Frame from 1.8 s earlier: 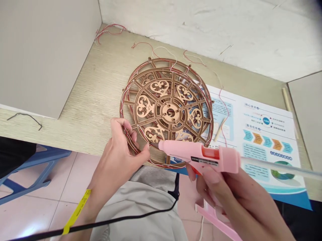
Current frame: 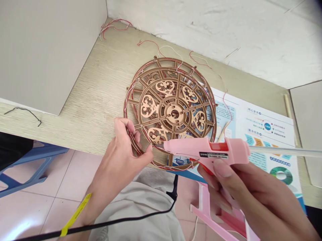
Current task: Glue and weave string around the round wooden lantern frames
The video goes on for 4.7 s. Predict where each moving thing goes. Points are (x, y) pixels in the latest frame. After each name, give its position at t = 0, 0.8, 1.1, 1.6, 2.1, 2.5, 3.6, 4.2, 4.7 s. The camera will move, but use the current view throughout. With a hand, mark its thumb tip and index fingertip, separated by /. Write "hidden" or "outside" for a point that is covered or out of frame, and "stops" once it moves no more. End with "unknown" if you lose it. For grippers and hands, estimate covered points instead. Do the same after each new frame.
pink hot glue gun: (209, 152) (213, 157) (211, 154) (209, 152) (209, 152) (208, 152) (212, 157) stops
right hand: (209, 164)/(206, 180) (211, 172)/(217, 198) (210, 169)/(213, 193) (208, 168)/(203, 181) (209, 171)/(209, 185) (206, 168)/(214, 190) (211, 174)/(217, 202) (208, 174)/(211, 196) (207, 172)/(215, 196)

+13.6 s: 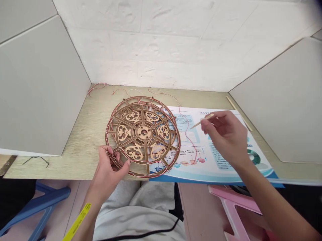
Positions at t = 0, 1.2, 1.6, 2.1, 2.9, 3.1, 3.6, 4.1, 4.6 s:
short thin wooden stick: (202, 121) (149, 179) (160, 170) (156, 165) (155, 161) (157, 164) (159, 171) (166, 171) (159, 175)
right hand: (201, 121)/(206, 122) (154, 187)/(144, 176) (162, 171)/(154, 169) (156, 168)/(150, 163) (154, 162)/(151, 162) (156, 165)/(153, 163) (159, 175)/(156, 169) (168, 176)/(164, 170) (161, 182)/(154, 173)

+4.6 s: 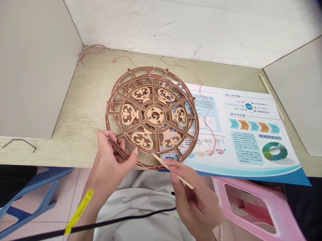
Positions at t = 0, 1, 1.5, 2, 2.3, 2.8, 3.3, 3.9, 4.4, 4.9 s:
short thin wooden stick: (173, 171) (173, 172) (179, 152) (172, 173) (174, 164) (170, 159) (171, 167) (172, 171) (171, 169) (173, 166)
right hand: (172, 176)/(168, 169) (171, 176)/(168, 170) (180, 152)/(174, 151) (172, 177)/(164, 171) (177, 165)/(166, 165) (173, 161)/(163, 163) (173, 169)/(161, 168) (174, 175)/(162, 169) (173, 172)/(164, 168) (171, 172)/(166, 164)

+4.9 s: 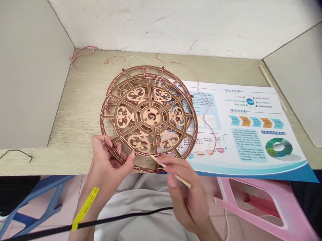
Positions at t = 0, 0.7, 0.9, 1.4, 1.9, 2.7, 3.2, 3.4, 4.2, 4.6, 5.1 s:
short thin wooden stick: (171, 171) (171, 172) (171, 172) (172, 170) (173, 167) (161, 169) (159, 169) (159, 170) (174, 165) (168, 167) (168, 169)
right hand: (170, 176)/(163, 169) (178, 176)/(163, 172) (178, 176)/(163, 173) (175, 171)/(163, 172) (178, 170)/(166, 172) (167, 171)/(154, 173) (165, 170)/(152, 171) (164, 171)/(151, 175) (180, 166)/(170, 165) (173, 169)/(161, 168) (176, 172)/(163, 171)

